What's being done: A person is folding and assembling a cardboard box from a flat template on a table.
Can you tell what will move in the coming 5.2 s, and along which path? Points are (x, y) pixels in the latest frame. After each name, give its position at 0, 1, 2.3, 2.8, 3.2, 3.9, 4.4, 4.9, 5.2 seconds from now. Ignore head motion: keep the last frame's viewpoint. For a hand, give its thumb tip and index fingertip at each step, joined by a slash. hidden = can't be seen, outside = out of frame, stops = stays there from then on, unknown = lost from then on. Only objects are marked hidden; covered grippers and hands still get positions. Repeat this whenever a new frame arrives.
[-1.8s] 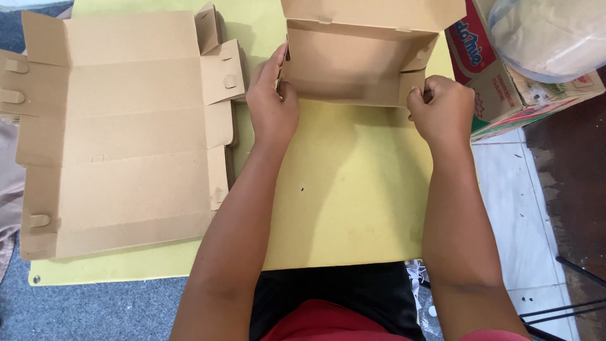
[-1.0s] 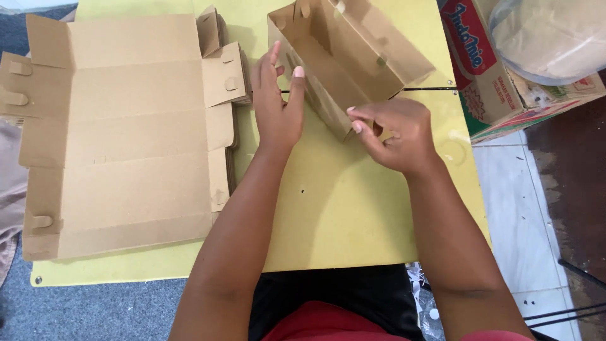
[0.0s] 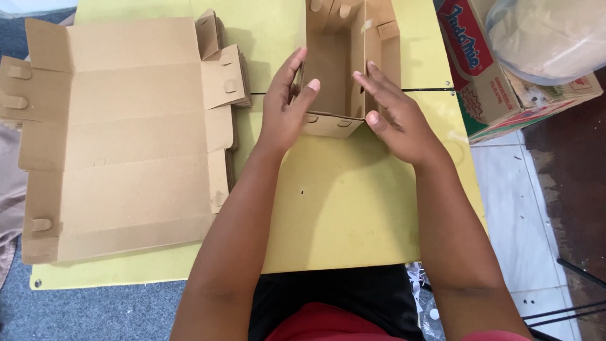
brown cardboard box with hinged lid: (343, 64) (347, 50) (350, 86) (355, 81) (359, 85) (358, 95) stops
left hand: (314, 84)/(305, 51) (312, 79)/(298, 49) (260, 68)/(258, 54) (287, 78)/(274, 54) (287, 77)/(270, 42) (312, 76)/(318, 72) (318, 81)/(323, 83) (310, 79)/(315, 89) (309, 76)/(313, 83)
right hand: (367, 114)/(356, 75) (381, 83)/(404, 52) (447, 67)/(439, 60) (424, 81)/(420, 57) (436, 88)/(415, 80) (403, 90)/(397, 58) (402, 89)/(387, 72) (401, 70)/(388, 57) (387, 65)/(381, 62)

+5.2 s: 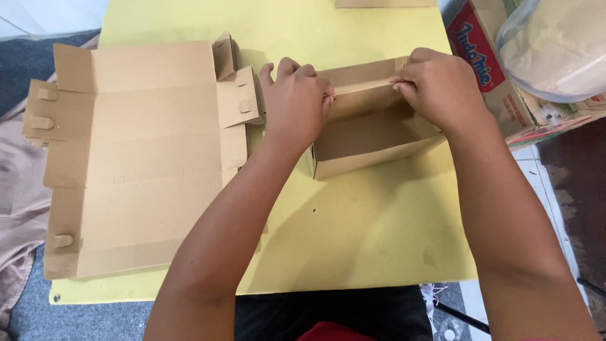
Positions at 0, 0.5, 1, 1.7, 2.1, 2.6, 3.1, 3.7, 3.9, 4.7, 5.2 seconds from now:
brown cardboard box with hinged lid: (371, 116) (369, 111) (374, 111) (377, 110) (377, 107) (364, 104) (353, 88) (368, 95) (369, 96) (372, 98) (360, 86)
left hand: (322, 95)/(326, 102) (321, 98)/(330, 101) (323, 95)/(330, 95) (317, 90)/(322, 98) (321, 97)/(324, 96) (328, 76)/(296, 33) (283, 70)/(273, 44) (268, 53)/(295, 36) (300, 63)/(294, 40) (307, 46)/(290, 17) (268, 31)/(266, 33)
right hand: (399, 84)/(393, 81) (399, 79)/(394, 74) (402, 81)/(393, 75) (451, 69)/(444, 67) (432, 82)/(431, 69) (433, 94)/(420, 67) (430, 73)/(446, 44) (472, 58)/(443, 49) (452, 61)/(448, 48) (465, 56)/(463, 48) (463, 21)/(466, 37)

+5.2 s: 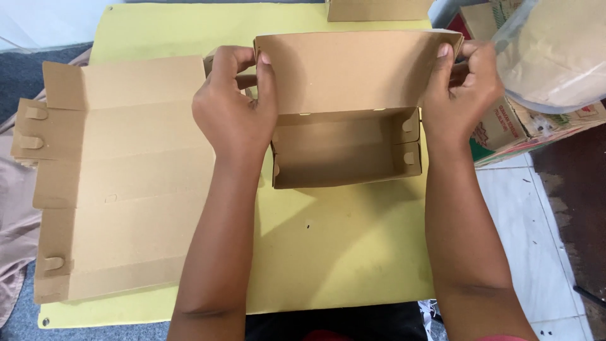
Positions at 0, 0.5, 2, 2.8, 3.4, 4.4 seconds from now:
brown cardboard box with hinged lid: (350, 112) (347, 111) (351, 87) (348, 102) stops
left hand: (257, 62)/(255, 64) (251, 54)/(256, 62) (282, 80)/(236, 47) (287, 102)/(289, 104) (292, 99)/(280, 88) (274, 113)/(274, 117)
right hand: (450, 47)/(453, 63) (455, 46)/(447, 58) (422, 63)/(441, 21) (409, 100)/(427, 122) (400, 107)/(426, 134) (403, 122)/(427, 133)

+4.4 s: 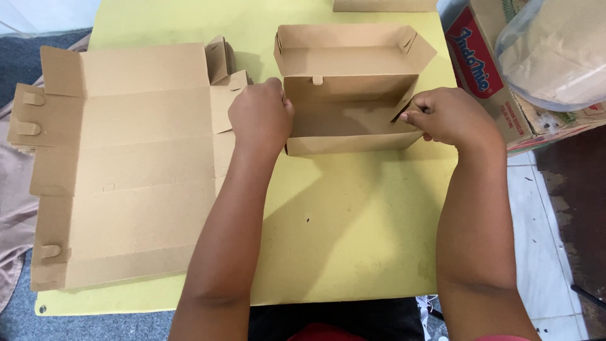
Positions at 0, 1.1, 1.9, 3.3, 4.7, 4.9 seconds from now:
brown cardboard box with hinged lid: (350, 91) (348, 81) (334, 58) (352, 51) (365, 81) (363, 76)
left hand: (274, 103)/(275, 107) (361, 133)/(352, 91) (342, 90)/(341, 90) (322, 95)/(346, 99) (307, 115)/(335, 94) (286, 107)/(313, 71)
right hand: (406, 115)/(431, 126) (435, 62)/(451, 56) (402, 95)/(422, 107) (400, 102)/(405, 123) (423, 80)/(408, 80) (442, 72)/(438, 54)

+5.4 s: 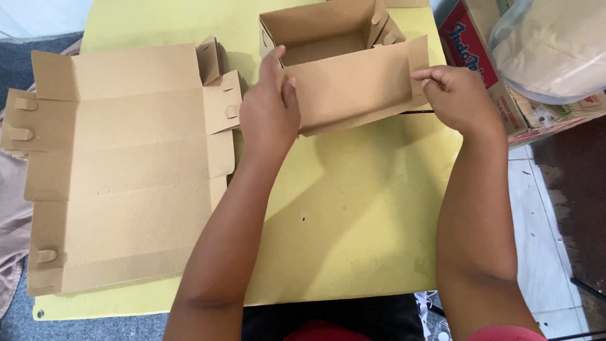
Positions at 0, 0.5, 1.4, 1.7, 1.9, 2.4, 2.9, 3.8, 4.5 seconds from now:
brown cardboard box with hinged lid: (343, 68) (324, 43) (337, 40) (341, 46) (340, 58) (343, 98) (337, 106) (344, 100) (351, 109)
left hand: (286, 83)/(278, 51) (251, 81)/(235, 22) (242, 69)/(246, 87) (247, 63)/(247, 90) (251, 64)/(256, 85) (276, 60)/(243, 36) (275, 73)/(251, 30) (293, 109)/(286, 72) (281, 94)/(292, 62)
right hand: (436, 86)/(411, 79) (406, 78)/(401, 58) (419, 60)/(422, 67) (406, 83)/(408, 85) (409, 61)/(450, 97) (388, 105)/(372, 117) (395, 87)/(388, 59) (362, 128)/(384, 148) (325, 98)/(326, 92)

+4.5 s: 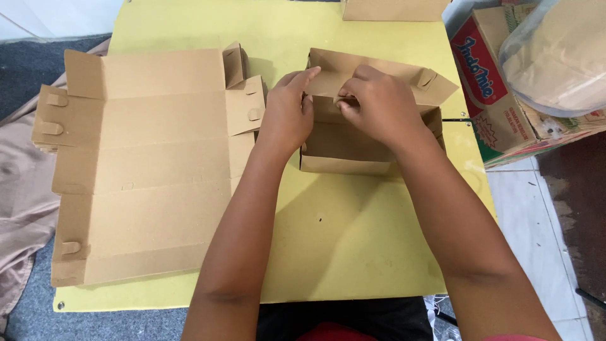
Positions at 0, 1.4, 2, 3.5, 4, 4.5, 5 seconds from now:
brown cardboard box with hinged lid: (371, 114) (372, 117) (375, 90) (363, 103) (361, 103) (361, 102) (363, 89)
left hand: (305, 99)/(317, 68) (301, 82)/(291, 74) (291, 89)/(293, 45) (271, 92)/(293, 62) (306, 102)/(289, 77) (309, 115)/(290, 69) (322, 110)/(307, 73)
right hand: (346, 103)/(347, 97) (453, 71)/(449, 90) (442, 73)/(443, 82) (439, 94)/(433, 76) (430, 105)/(427, 75) (429, 112)/(428, 78) (424, 107)/(427, 69)

